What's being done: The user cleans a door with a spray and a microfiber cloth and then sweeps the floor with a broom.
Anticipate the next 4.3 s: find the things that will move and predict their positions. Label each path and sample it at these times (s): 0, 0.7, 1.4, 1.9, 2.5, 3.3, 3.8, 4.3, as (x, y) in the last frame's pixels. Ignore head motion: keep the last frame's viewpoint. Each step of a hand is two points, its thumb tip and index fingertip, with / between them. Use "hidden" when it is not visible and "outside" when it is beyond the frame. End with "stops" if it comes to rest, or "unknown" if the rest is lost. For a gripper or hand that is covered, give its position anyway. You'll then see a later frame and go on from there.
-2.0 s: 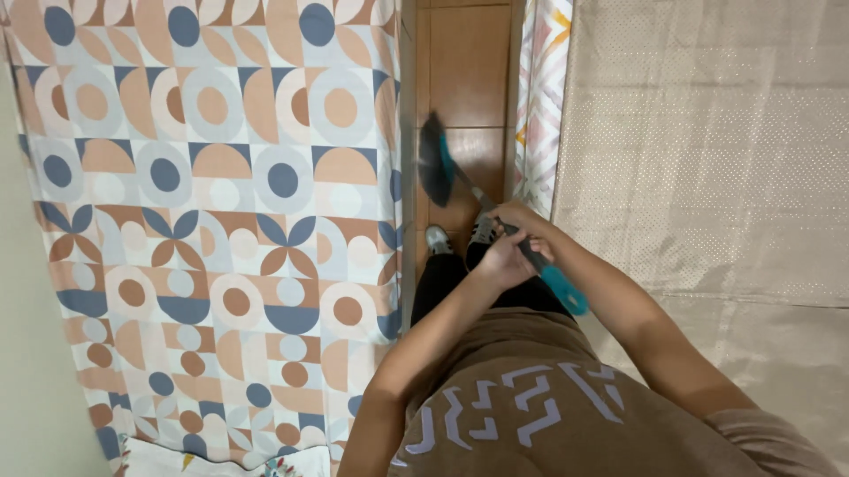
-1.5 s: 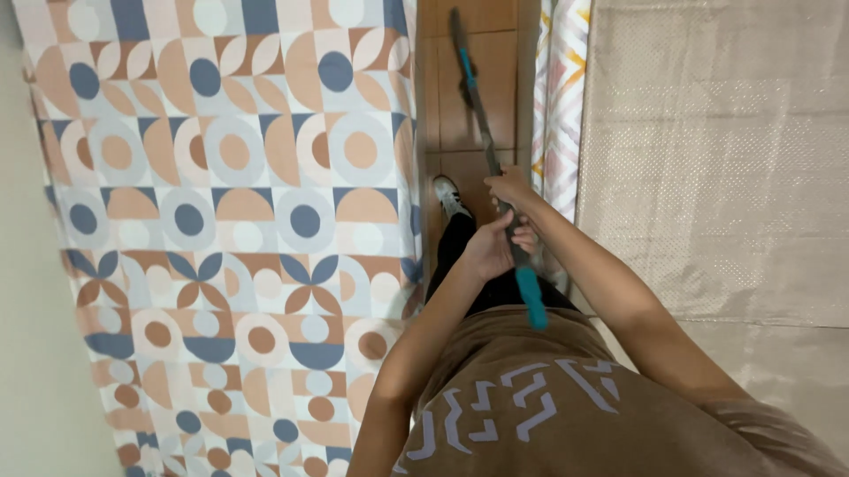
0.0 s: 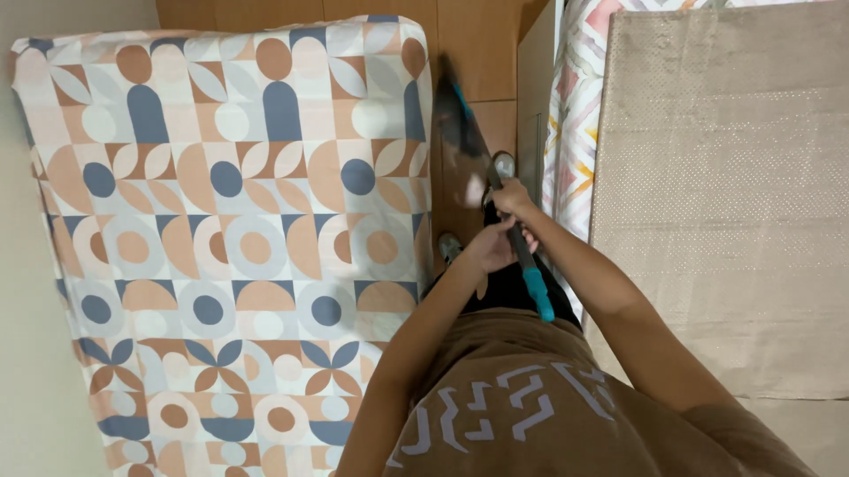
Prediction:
teal and gray broom: (494, 183) (534, 111) (493, 88) (493, 25) (384, 29) outside outside outside
left hand: (514, 215)/(523, 228) (578, 128)/(596, 134) (505, 68)/(513, 92) (496, 29)/(502, 39) (402, 20)/(397, 25) outside outside outside
right hand: (491, 197)/(494, 200) (553, 131)/(558, 138) (497, 93)/(491, 98) (491, 50)/(495, 60) (396, 51)/(395, 58) outside outside outside

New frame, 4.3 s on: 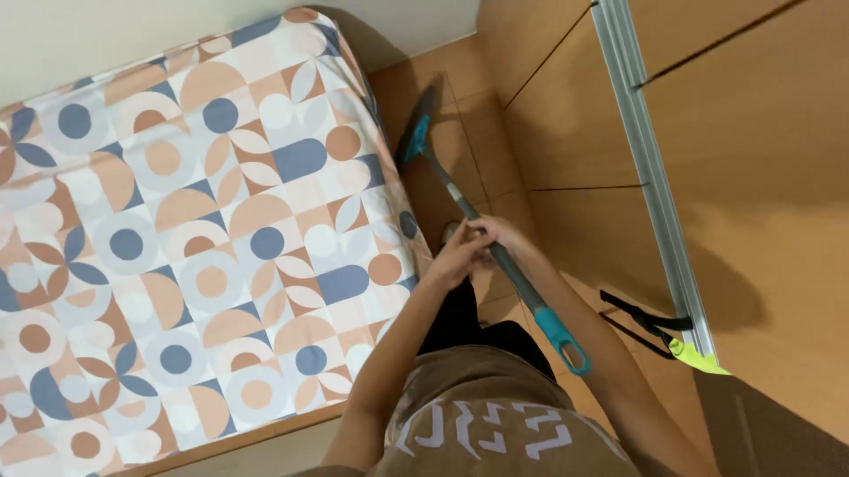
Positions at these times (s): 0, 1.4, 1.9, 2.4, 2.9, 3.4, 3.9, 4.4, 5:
teal and gray broom: (475, 219) (475, 143) (515, 264) (520, 364) (529, 366) (535, 419) (512, 388) (552, 456) (521, 444)
left hand: (490, 238)/(478, 219) (496, 169)/(481, 158) (532, 312)/(519, 289) (522, 416)/(520, 412) (520, 434)/(523, 398) (536, 476)/(530, 445) (517, 449)/(517, 419) outside outside/(532, 476)
right hand: (476, 224)/(475, 232) (478, 147)/(477, 163) (524, 244)/(516, 254) (523, 364)/(505, 362) (510, 365)/(503, 367) (515, 398)/(508, 401) (492, 366)/(484, 368) (530, 431)/(524, 431) (500, 417)/(492, 420)

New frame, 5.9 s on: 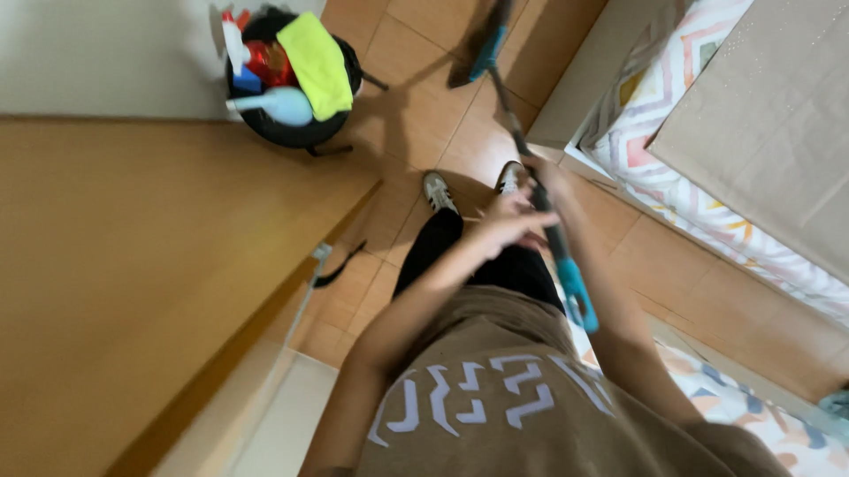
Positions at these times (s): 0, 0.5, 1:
teal and gray broom: (523, 148) (521, 118) (607, 45)
left hand: (550, 216)/(544, 202) (538, 170)/(537, 167) (608, 117)/(602, 113)
right hand: (520, 157)/(524, 164) (513, 124)/(511, 131) (580, 78)/(580, 79)

